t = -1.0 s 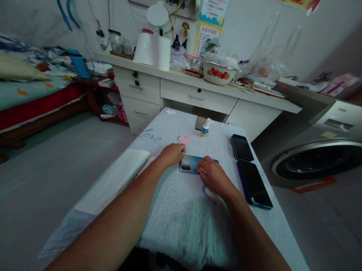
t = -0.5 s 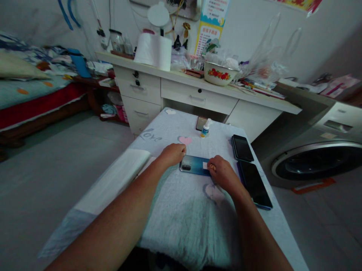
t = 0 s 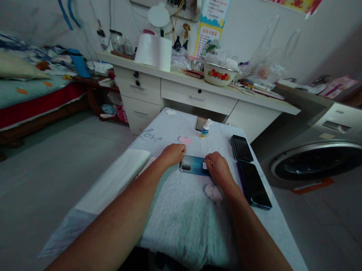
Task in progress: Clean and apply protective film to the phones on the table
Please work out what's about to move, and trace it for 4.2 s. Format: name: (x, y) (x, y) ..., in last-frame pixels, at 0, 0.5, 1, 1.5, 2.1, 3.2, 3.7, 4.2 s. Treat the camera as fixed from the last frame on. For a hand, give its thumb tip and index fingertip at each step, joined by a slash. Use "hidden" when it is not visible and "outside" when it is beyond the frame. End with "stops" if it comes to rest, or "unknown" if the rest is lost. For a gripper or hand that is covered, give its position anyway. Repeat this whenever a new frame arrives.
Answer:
small orange cleaning cloth: (209, 162) (206, 169) (219, 162) (207, 163) (222, 162) (225, 166) (226, 175) (225, 176)
right hand: (208, 160)/(205, 161) (207, 169)/(203, 171) (217, 161)/(215, 162) (206, 161)/(203, 163) (220, 164)/(218, 165) (223, 167)/(221, 169) (225, 179)/(225, 180) (225, 181)/(224, 182)

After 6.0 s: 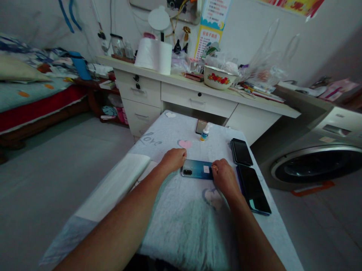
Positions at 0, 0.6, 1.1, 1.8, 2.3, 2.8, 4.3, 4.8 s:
small orange cleaning cloth: (215, 169) (209, 172) (217, 166) (210, 165) (213, 164) (196, 161) (189, 160) (186, 160)
right hand: (215, 165)/(212, 168) (209, 171)/(205, 173) (217, 163)/(214, 166) (210, 162)/(206, 164) (213, 161)/(210, 164) (196, 160)/(194, 162) (188, 157)/(186, 160) (186, 158)/(183, 161)

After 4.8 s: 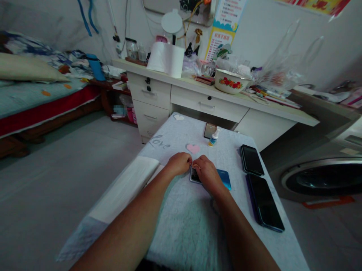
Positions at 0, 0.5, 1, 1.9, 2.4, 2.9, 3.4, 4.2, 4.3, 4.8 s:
small orange cleaning cloth: (195, 166) (194, 165) (196, 164) (201, 164) (204, 169) (198, 172) (195, 168) (193, 179) (193, 179) (201, 181)
right hand: (195, 164)/(192, 167) (193, 164)/(191, 166) (195, 162)/(192, 165) (201, 163)/(198, 166) (203, 166)/(200, 169) (196, 169)/(193, 174) (194, 168)/(191, 170) (192, 177)/(191, 183) (192, 178)/(191, 184) (199, 181)/(196, 186)

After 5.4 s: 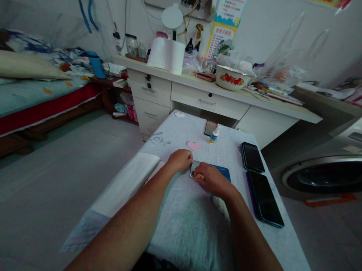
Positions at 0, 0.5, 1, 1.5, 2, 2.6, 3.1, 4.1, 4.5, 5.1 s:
small orange cleaning cloth: (199, 177) (208, 178) (196, 176) (202, 174) (195, 172) (199, 170) (195, 169) (205, 167) (204, 170) (198, 167)
right hand: (198, 177)/(195, 181) (208, 179)/(205, 183) (196, 177)/(192, 180) (202, 174)/(198, 176) (195, 170)/(192, 173) (198, 168)/(195, 172) (196, 168)/(192, 172) (204, 166)/(200, 168) (203, 168)/(199, 171) (198, 166)/(194, 169)

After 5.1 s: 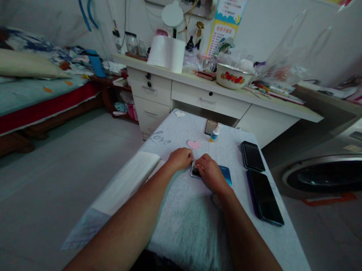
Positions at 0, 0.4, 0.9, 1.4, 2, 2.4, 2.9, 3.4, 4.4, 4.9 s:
small orange cleaning cloth: (199, 166) (195, 171) (195, 175) (194, 169) (195, 169) (194, 172) (200, 170) (205, 174) (210, 168) (212, 176)
right hand: (198, 165)/(195, 168) (194, 169)/(190, 173) (193, 174)/(191, 181) (195, 168)/(192, 173) (197, 168)/(192, 173) (195, 171)/(191, 176) (201, 168)/(197, 173) (205, 172)/(201, 177) (209, 167)/(205, 169) (212, 176)/(208, 180)

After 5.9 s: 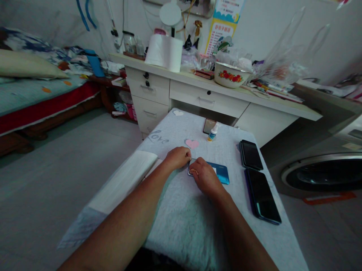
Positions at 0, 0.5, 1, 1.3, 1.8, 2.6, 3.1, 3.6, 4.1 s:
small orange cleaning cloth: (193, 172) (204, 175) (195, 175) (196, 175) (212, 179) (208, 173) (218, 164) (201, 166) (202, 170)
right hand: (193, 169)/(189, 174) (203, 174)/(199, 177) (193, 173)/(191, 178) (196, 174)/(192, 177) (213, 179)/(210, 184) (208, 172)/(204, 175) (216, 163)/(215, 163) (201, 165)/(196, 166) (203, 169)/(198, 172)

